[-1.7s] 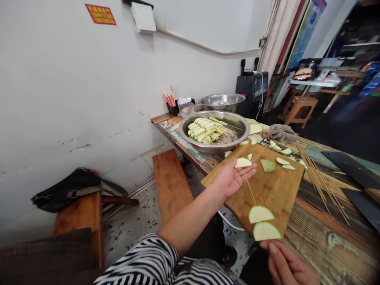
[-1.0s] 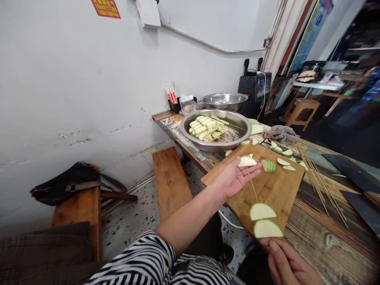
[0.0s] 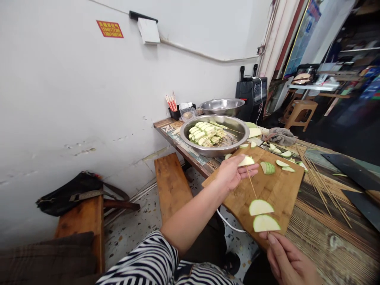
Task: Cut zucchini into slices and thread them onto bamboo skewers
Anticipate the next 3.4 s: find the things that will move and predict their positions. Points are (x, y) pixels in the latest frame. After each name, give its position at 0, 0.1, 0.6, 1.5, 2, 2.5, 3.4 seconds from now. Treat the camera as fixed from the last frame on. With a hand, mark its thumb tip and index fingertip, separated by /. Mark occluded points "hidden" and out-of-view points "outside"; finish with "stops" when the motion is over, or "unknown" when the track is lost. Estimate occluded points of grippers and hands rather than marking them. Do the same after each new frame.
bamboo skewer with zucchini slices: (261, 209) (261, 209) (262, 209) (262, 205) (263, 203) stops
half-moon zucchini slice: (246, 162) (248, 162) (252, 163) (253, 165) (256, 164) (263, 172) (258, 175)
left hand: (243, 156)/(248, 157) (245, 157)/(249, 158) (249, 158)/(253, 159) (250, 160)/(256, 161) (254, 160)/(257, 161) (257, 166)/(262, 167) (255, 168)/(263, 172)
right hand: (267, 239)/(258, 239) (266, 237)/(257, 237) (267, 235)/(258, 239) (273, 226)/(262, 233) (271, 224)/(259, 232) (264, 223)/(257, 223) (268, 223)/(259, 226)

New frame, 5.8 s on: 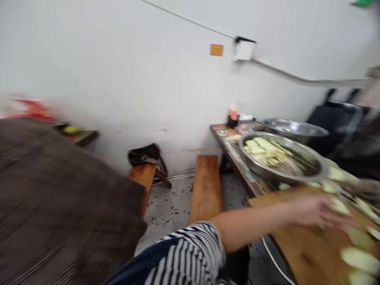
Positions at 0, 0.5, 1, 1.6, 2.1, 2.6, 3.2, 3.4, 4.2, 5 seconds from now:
half-moon zucchini slice: hidden (323, 209) (323, 207) (324, 209) (325, 207) (325, 207) (335, 210) (332, 210) (324, 207) (328, 209)

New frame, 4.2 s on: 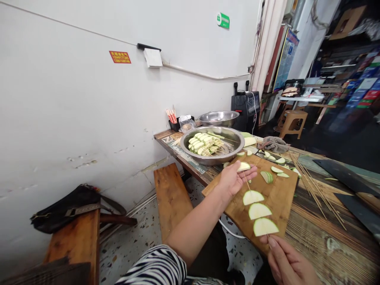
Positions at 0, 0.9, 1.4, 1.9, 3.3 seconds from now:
half-moon zucchini slice: (243, 167) (245, 167) (246, 167) (246, 167) (254, 172)
left hand: (239, 162)/(247, 163) (240, 162)/(250, 165) (241, 162)/(250, 165) (241, 161)/(250, 165) (251, 167)/(257, 169)

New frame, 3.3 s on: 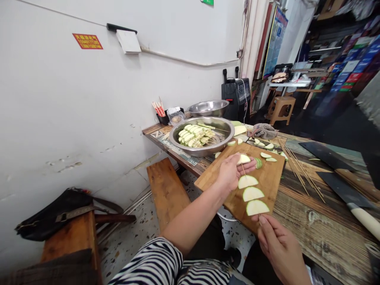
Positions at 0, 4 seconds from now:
left hand: (240, 155)/(246, 157) (187, 186)/(184, 173)

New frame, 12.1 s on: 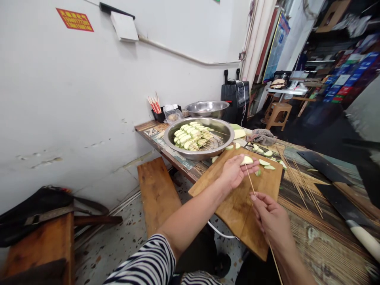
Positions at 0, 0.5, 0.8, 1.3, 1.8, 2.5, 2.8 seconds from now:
bare bamboo skewer: (259, 211) (257, 216) (257, 223) (258, 222) (258, 222) (258, 222) (266, 225)
half-moon zucchini slice: (247, 160) (247, 162) (247, 162) (250, 163) (250, 164) (252, 164) (254, 165)
left hand: (243, 155)/(250, 157) (244, 157)/(250, 159) (245, 158)/(251, 160) (246, 158)/(252, 160) (247, 158)/(255, 161) stops
right hand: (252, 195)/(249, 196) (250, 192)/(244, 190) (251, 191)/(244, 193) (250, 191)/(245, 191) (253, 190)/(246, 192) (253, 188)/(247, 189) (258, 185)/(250, 189)

